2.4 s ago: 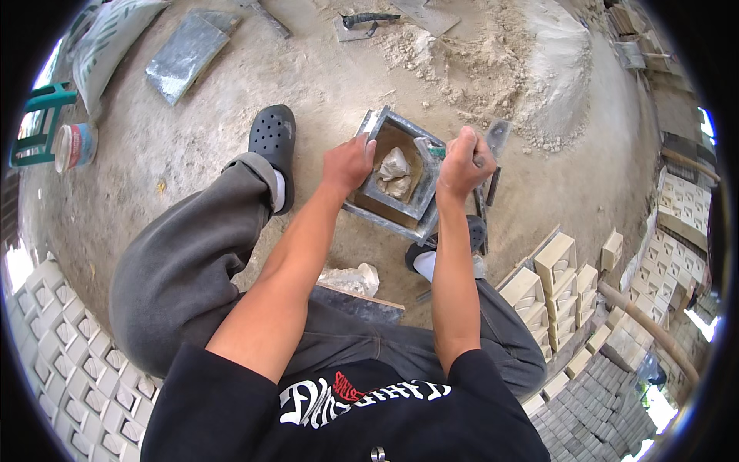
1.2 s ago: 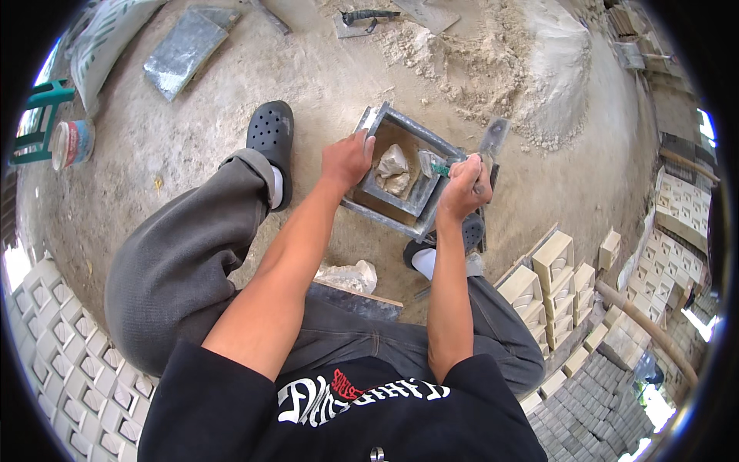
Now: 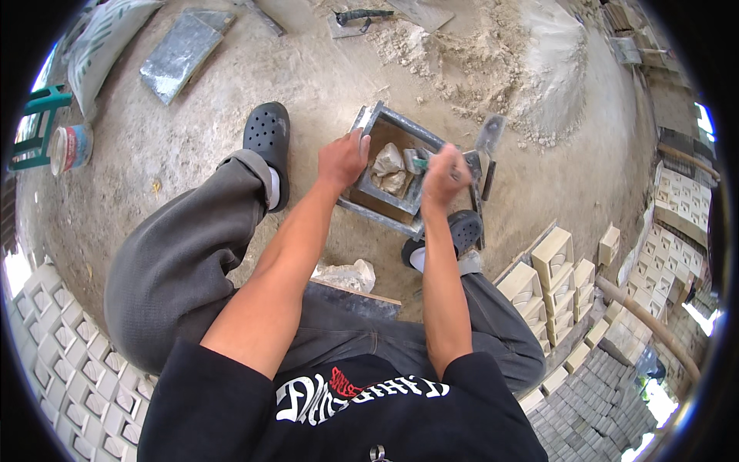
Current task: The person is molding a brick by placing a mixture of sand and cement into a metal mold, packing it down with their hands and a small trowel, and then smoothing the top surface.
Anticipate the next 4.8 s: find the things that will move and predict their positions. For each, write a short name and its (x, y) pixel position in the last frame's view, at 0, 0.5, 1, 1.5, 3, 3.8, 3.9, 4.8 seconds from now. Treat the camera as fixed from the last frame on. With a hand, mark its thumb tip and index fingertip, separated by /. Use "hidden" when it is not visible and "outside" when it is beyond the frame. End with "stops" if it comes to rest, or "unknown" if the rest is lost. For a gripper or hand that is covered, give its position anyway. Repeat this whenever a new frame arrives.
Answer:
green-handled metal tamper: (424, 164) (433, 158) (420, 150) (414, 147) (394, 128) (387, 134) (395, 127) (386, 145)
right hand: (455, 147)/(440, 165) (462, 135)/(448, 154) (446, 125)/(437, 146) (436, 120)/(430, 141) (415, 103)/(413, 130) (414, 110)/(414, 138) (410, 102)/(410, 130) (412, 121)/(417, 148)

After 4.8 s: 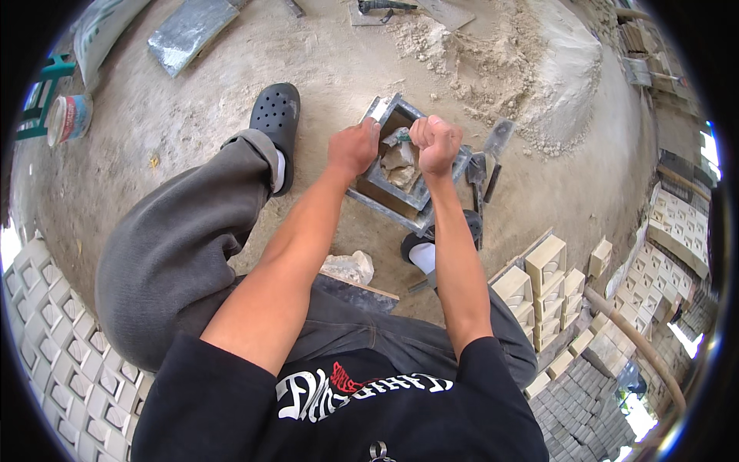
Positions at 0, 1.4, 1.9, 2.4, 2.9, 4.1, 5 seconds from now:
green-handled metal tamper: (405, 137) (406, 145) (402, 145) (400, 139) (407, 150) (411, 163) (404, 149)
left hand: (378, 126)/(372, 127) (377, 124)/(370, 126) (373, 123)/(366, 130) (347, 136)/(348, 143) (349, 138)/(346, 145) (347, 139)/(344, 143) (349, 134)/(345, 138)
right hand: (435, 117)/(436, 144) (437, 141)/(439, 165) (431, 141)/(433, 163) (427, 121)/(427, 149) (442, 135)/(438, 165) (433, 153)/(421, 179) (434, 117)/(425, 147)

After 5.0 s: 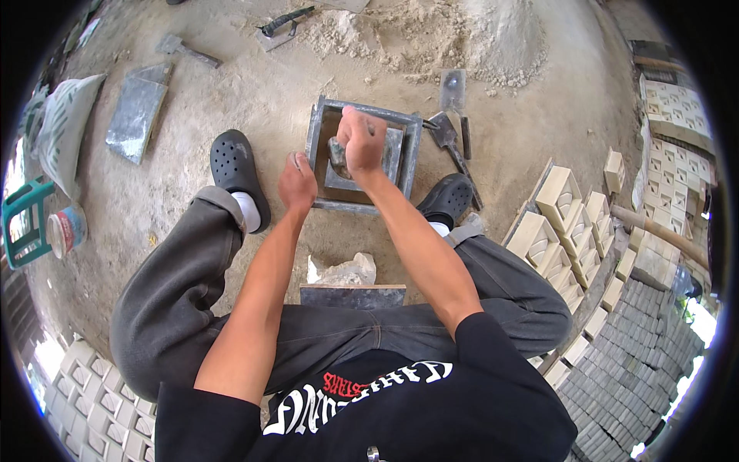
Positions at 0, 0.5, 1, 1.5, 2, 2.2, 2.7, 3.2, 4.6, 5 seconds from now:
green-handled metal tamper: (339, 148) (328, 141) (327, 153) (319, 170) (311, 186) (311, 192) (317, 195) (326, 192) (365, 203) (365, 205)
right hand: (355, 106)/(359, 137) (343, 96)/(349, 127) (338, 101)/(347, 134) (311, 124)/(317, 150) (319, 159)/(330, 188) (318, 171)/(331, 200) (333, 169)/(339, 198) (340, 171)/(345, 197) (379, 186)/(381, 214) (387, 180)/(390, 210)

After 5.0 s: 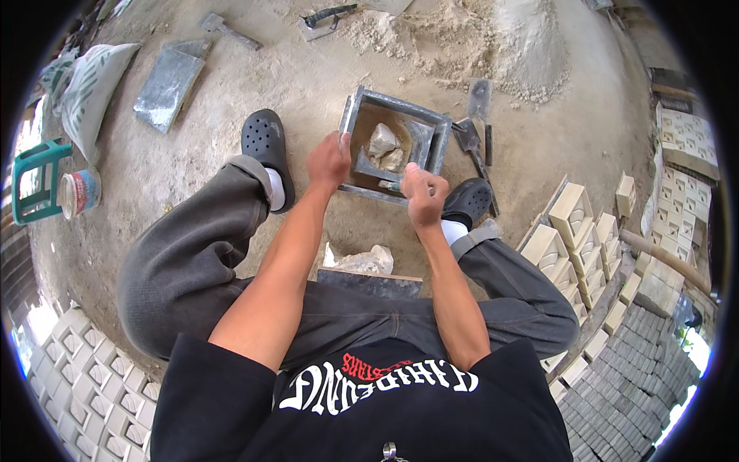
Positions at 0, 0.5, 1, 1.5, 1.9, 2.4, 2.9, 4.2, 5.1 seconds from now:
green-handled metal tamper: (398, 186) (430, 197) (505, 222) (475, 181) (462, 167) (468, 169) stops
square trowel with black handle: (480, 105) (480, 105) (480, 105) (480, 105) (480, 105) (482, 105) (464, 57) (481, 91) (400, 140)
left hand: (347, 135)/(342, 142) (345, 135)/(341, 138) (341, 132)/(332, 135) (339, 135)/(332, 137) (335, 140)/(328, 142) (336, 144)/(330, 145) (341, 145)/(335, 149) (333, 127)/(339, 127) (352, 92)/(363, 89)
right hand: (419, 167)/(418, 197) (444, 181)/(440, 208) (535, 197)/(513, 219) (495, 195)/(491, 197) (489, 174)/(491, 179) (479, 142)/(484, 144) (468, 87)/(474, 88) (508, 133)/(512, 125) (445, 146)/(443, 138)

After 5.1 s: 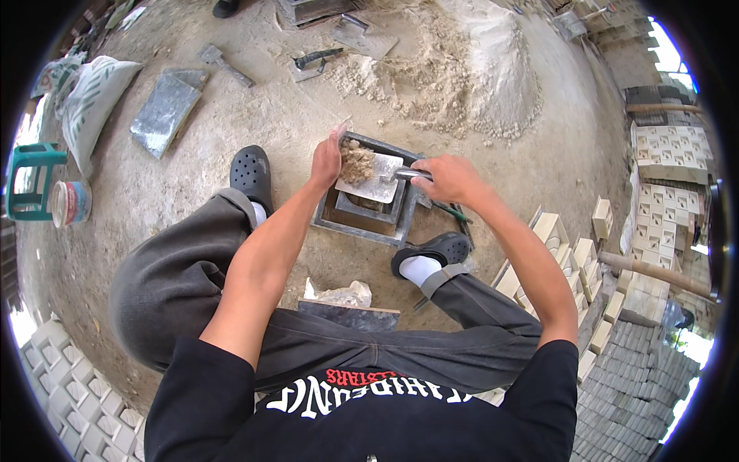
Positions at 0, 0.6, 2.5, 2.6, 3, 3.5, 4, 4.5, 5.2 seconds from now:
square trowel with black handle: (375, 176) (367, 196) (453, 119) (452, 121) (390, 189) (376, 205) (378, 207) (373, 210) (451, 153)
left hand: (333, 132)/(343, 129) (317, 141)/(333, 140) (326, 170)/(327, 169) (321, 168)/(324, 169) (306, 171)/(322, 171) (312, 188)/(320, 195) (318, 194)/(331, 200) (318, 193)/(331, 201) (342, 177)/(321, 160)
right hand: (417, 181)/(416, 174) (408, 193)/(407, 184) (473, 148)/(478, 143) (475, 152)/(479, 146) (441, 211)/(440, 197) (427, 225)/(423, 212) (428, 229)/(423, 214) (430, 231)/(417, 219) (481, 193)/(482, 183)

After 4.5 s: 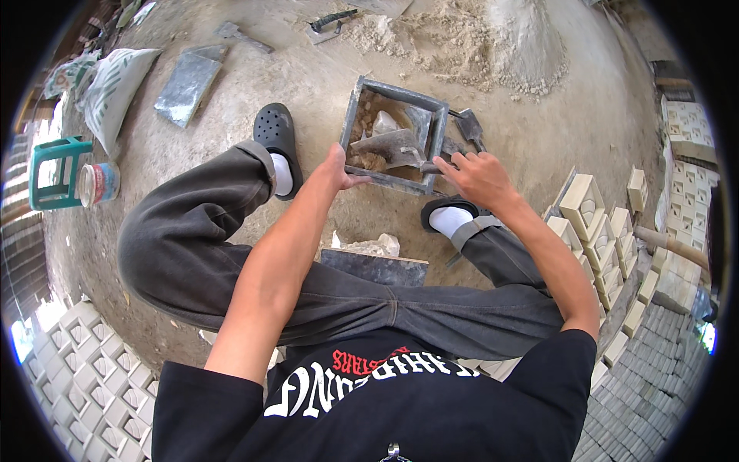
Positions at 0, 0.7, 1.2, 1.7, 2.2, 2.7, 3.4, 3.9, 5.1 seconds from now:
square trowel with black handle: (395, 150) (472, 97) (463, 52) (470, 60) (473, 151) (464, 166) (483, 122) (462, 59) (438, 139)
left hand: (343, 145)/(358, 154) (366, 126)/(344, 112) (365, 135)/(343, 116) (364, 132)/(342, 112) (407, 138)/(397, 106) (431, 172)/(421, 131) (381, 145)/(369, 107) (385, 153)/(373, 114) (406, 75)/(411, 75)
right hand: (456, 173)/(442, 160) (507, 136)/(509, 128) (472, 64)/(475, 71) (492, 86)/(497, 85) (517, 184)/(515, 172) (502, 185)/(500, 173) (522, 135)/(522, 137) (475, 74)/(477, 80) (485, 170)/(485, 162)

